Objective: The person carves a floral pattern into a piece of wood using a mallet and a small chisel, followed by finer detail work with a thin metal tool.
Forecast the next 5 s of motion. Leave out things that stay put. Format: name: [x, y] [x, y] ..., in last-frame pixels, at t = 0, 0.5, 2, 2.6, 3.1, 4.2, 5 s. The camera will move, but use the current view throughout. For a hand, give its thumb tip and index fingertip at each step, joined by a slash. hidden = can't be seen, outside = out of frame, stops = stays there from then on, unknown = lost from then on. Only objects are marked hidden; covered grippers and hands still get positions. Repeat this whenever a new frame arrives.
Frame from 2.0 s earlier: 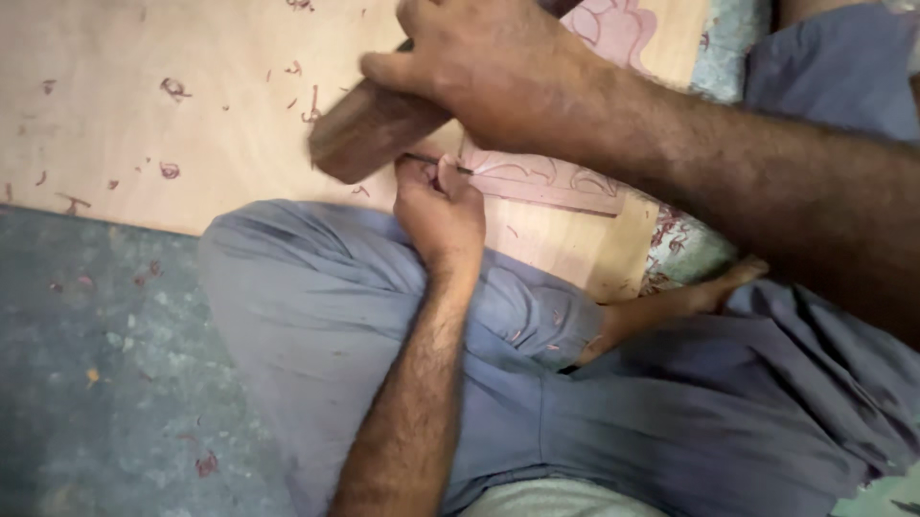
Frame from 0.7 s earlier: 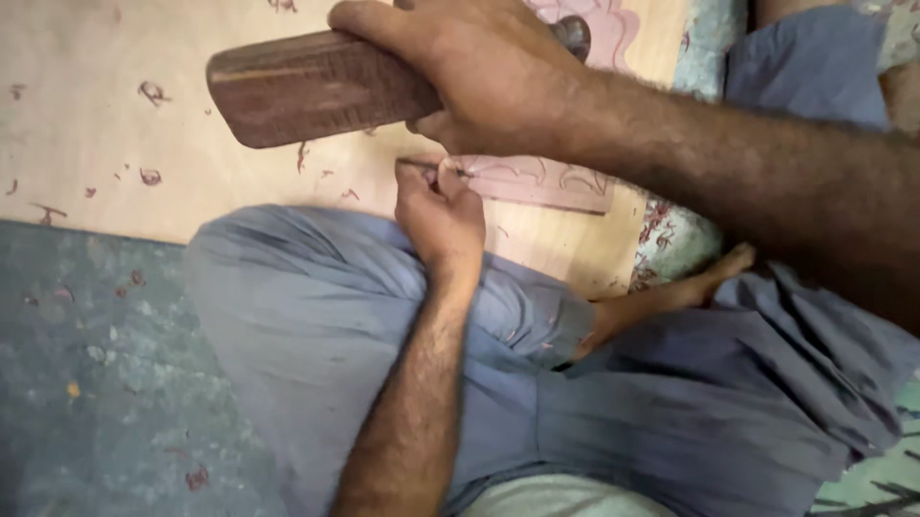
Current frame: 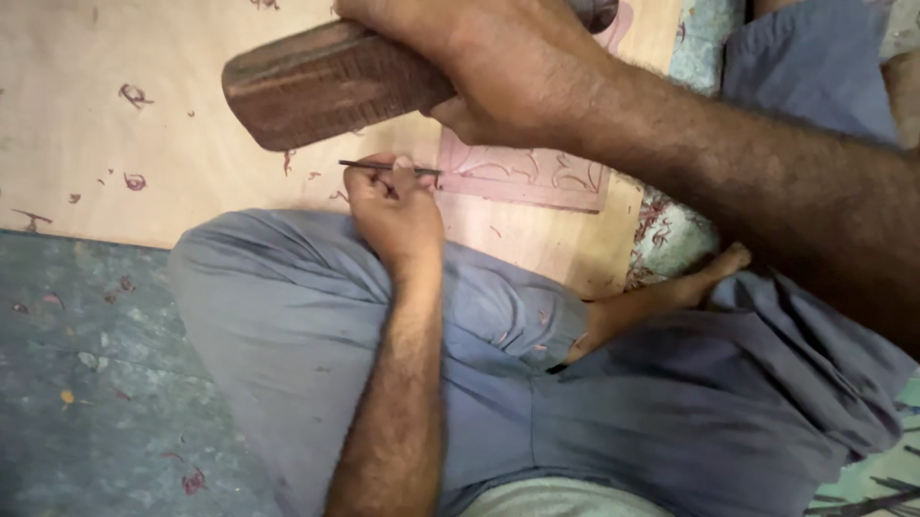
dark wooden mallet: [391, 76] [372, 71] [397, 100] [413, 117] [410, 112] [445, 67] [404, 101]
thin metal chisel: [394, 168] [422, 164] [431, 175] [441, 185] [438, 183] [422, 178] [442, 172]
left hand: [403, 159]/[392, 158] [429, 165]/[421, 165] [448, 173]/[437, 170] [450, 175]/[446, 183] [450, 183]/[447, 177] [436, 169]/[426, 166] [454, 172]/[450, 171]

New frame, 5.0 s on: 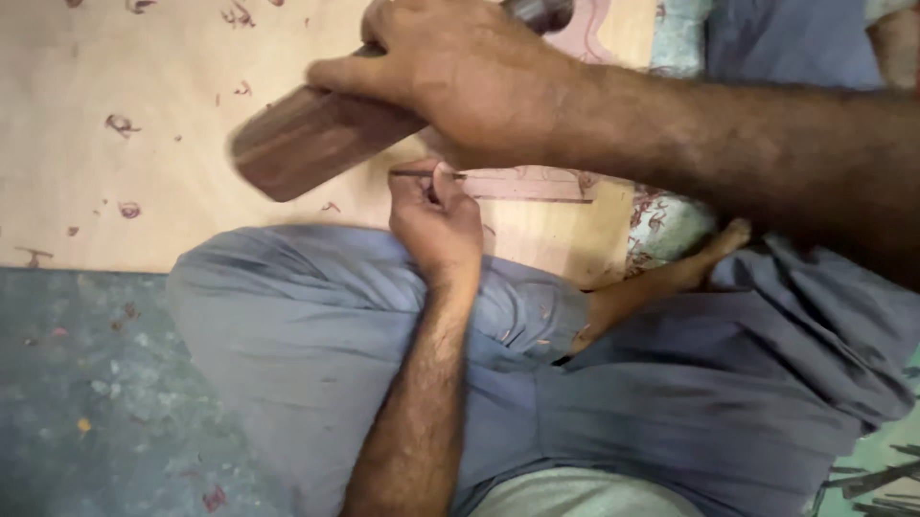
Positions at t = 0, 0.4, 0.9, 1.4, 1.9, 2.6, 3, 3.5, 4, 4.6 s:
dark wooden mallet: [381, 108] [403, 117] [402, 125] [421, 111] [421, 111] [418, 89] [648, 83] outside hidden hidden
thin metal chisel: [428, 174] [434, 181] [435, 183] [443, 181] [440, 182] [443, 177] [462, 167] [385, 151] outside [195, 281]
left hand: [441, 173]/[437, 172] [444, 174]/[442, 174] [443, 175]/[439, 168] [453, 175]/[449, 173] [452, 174]/[450, 172] [451, 172]/[447, 173] [479, 184]/[460, 164] [394, 173]/[384, 164] [38, 207]/[38, 177] [203, 285]/[189, 278]
right hand: [420, 126]/[322, 79] [409, 136]/[342, 114] [405, 143]/[332, 125] [419, 132]/[360, 105] [429, 136]/[371, 100] [451, 112]/[379, 53] [614, 146]/[645, 62] [913, 181]/outside unknown

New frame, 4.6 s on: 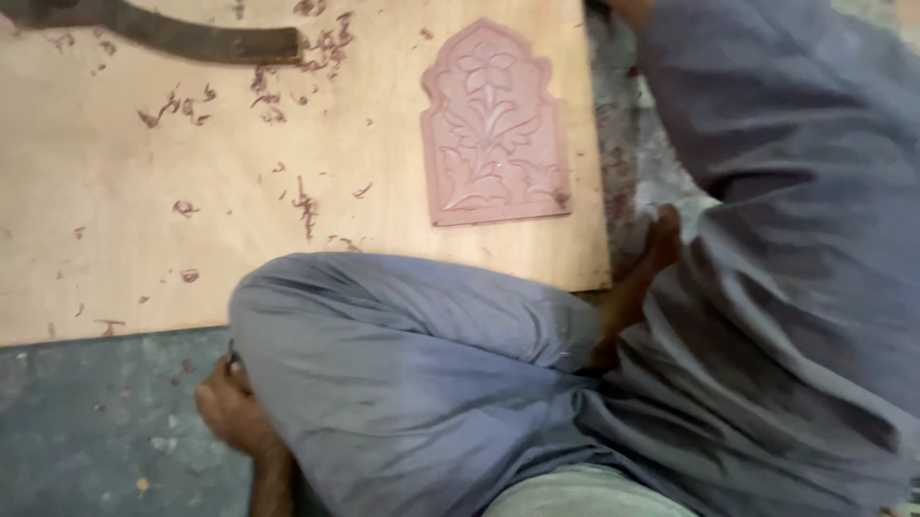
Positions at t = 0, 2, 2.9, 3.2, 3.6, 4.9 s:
dark wooden mallet: hidden [899, 298] [707, 221] stops
thin metal chisel: [231, 359] hidden [622, 194] [629, 198] [624, 206] [621, 206]
left hand: [239, 361]/[227, 357] [609, 286]/[607, 274] [607, 201]/[623, 205] [608, 206]/[625, 213] [605, 215]/[613, 219] [602, 200]/[609, 215]
right hand: [666, 208]/[685, 194] [878, 259]/[897, 268] [664, 235]/[705, 217] [661, 238]/[701, 219] [662, 240]/[726, 211] [665, 242]/[729, 203]

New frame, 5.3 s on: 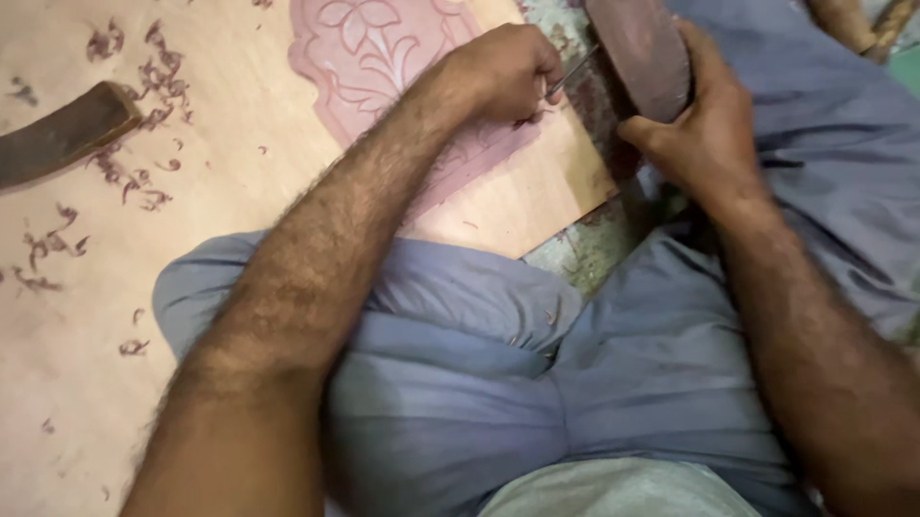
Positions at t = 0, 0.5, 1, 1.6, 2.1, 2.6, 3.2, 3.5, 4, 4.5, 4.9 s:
dark wooden mallet: [647, 69] [638, 70] [637, 72] [657, 73] [652, 65] [639, 74] [657, 69] [670, 64] [680, 62] [671, 63] [628, 68]
thin metal chisel: [563, 79] [554, 84] [555, 84] [529, 62] [561, 74] [560, 83] [558, 84] [558, 80] [553, 83] [555, 86] [545, 83]
left hand: [534, 99]/[552, 94] [528, 88]/[544, 97] [523, 89]/[534, 96] [503, 85]/[525, 81] [526, 81]/[551, 91] [525, 95]/[547, 101] [527, 101]/[549, 97] [522, 97]/[544, 98] [523, 98]/[543, 103] [524, 98]/[541, 102] [515, 100]/[535, 99]
right hand: [622, 115]/[673, 22] [622, 114]/[681, 27] [619, 114]/[677, 24] [615, 121]/[674, 25] [614, 114]/[674, 20] [621, 114]/[685, 21] [625, 111]/[696, 20] [619, 113]/[687, 21] [627, 103]/[705, 13] [619, 107]/[690, 16] [612, 112]/[678, 16]

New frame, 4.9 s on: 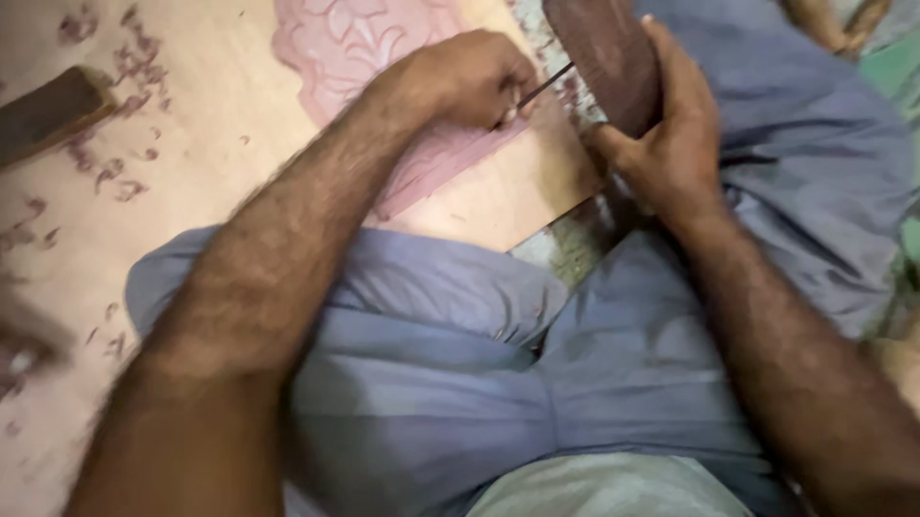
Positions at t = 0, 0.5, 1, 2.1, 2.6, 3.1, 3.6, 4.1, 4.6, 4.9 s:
dark wooden mallet: [618, 79] [621, 72] [621, 68] [652, 54] [643, 50] [639, 54] [615, 55] [598, 62] [590, 63] [596, 51]
thin metal chisel: [536, 90] [538, 86] [536, 82] [533, 80] [527, 78] [530, 79] [525, 73] [518, 75] [510, 76] [505, 73]
left hand: [506, 105]/[526, 106] [505, 106]/[523, 101] [502, 99]/[518, 101] [494, 103]/[514, 100] [490, 105]/[513, 93] [488, 103]/[502, 98] [483, 103]/[497, 92] [481, 102]/[500, 92] [474, 93]/[484, 85] [470, 98]/[485, 90]
right hand: [601, 121]/[667, 31] [604, 116]/[673, 21] [607, 118]/[674, 24] [596, 126]/[666, 32] [591, 123]/[656, 28] [599, 122]/[662, 26] [591, 116]/[659, 21] [589, 123]/[649, 20] [591, 117]/[647, 19] [578, 113]/[648, 8]

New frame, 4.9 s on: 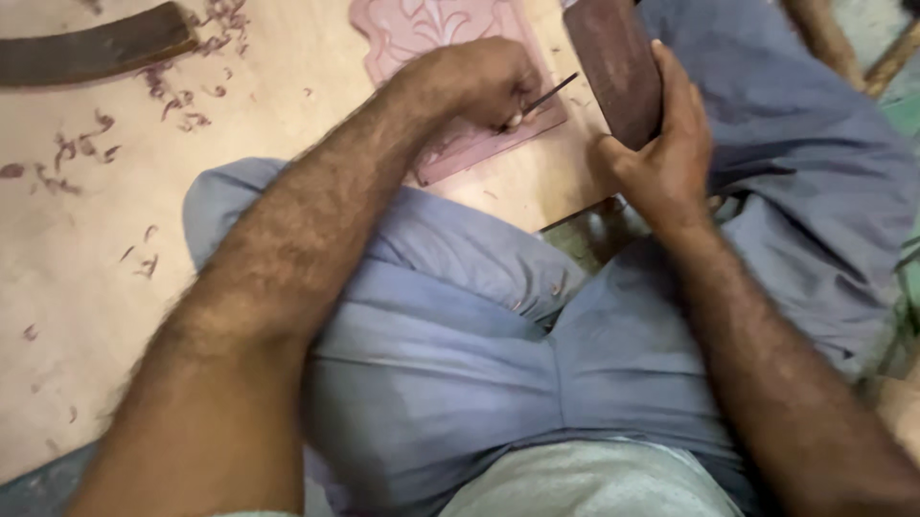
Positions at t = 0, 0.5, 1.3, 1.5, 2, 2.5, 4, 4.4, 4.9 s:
dark wooden mallet: [621, 83] [618, 85] [637, 79] [613, 79] [608, 83] [615, 80] [593, 76] [583, 83] [602, 73]
thin metal chisel: [540, 101] [534, 102] [529, 99] [524, 100] [520, 104] [520, 97] [504, 99] [468, 72] [515, 84]
left hand: [508, 118]/[522, 114] [501, 117]/[518, 114] [499, 116]/[514, 110] [493, 116]/[506, 113] [491, 121]/[502, 118] [481, 117]/[502, 112] [470, 114]/[477, 110] [433, 97]/[446, 97] [484, 99]/[498, 100]
right hand: [602, 134]/[666, 52] [601, 139]/[661, 58] [600, 132]/[661, 56] [599, 133]/[662, 50] [591, 134]/[657, 57] [584, 132]/[647, 54] [572, 131]/[635, 55] [563, 150]/[602, 68] [570, 135]/[621, 54]

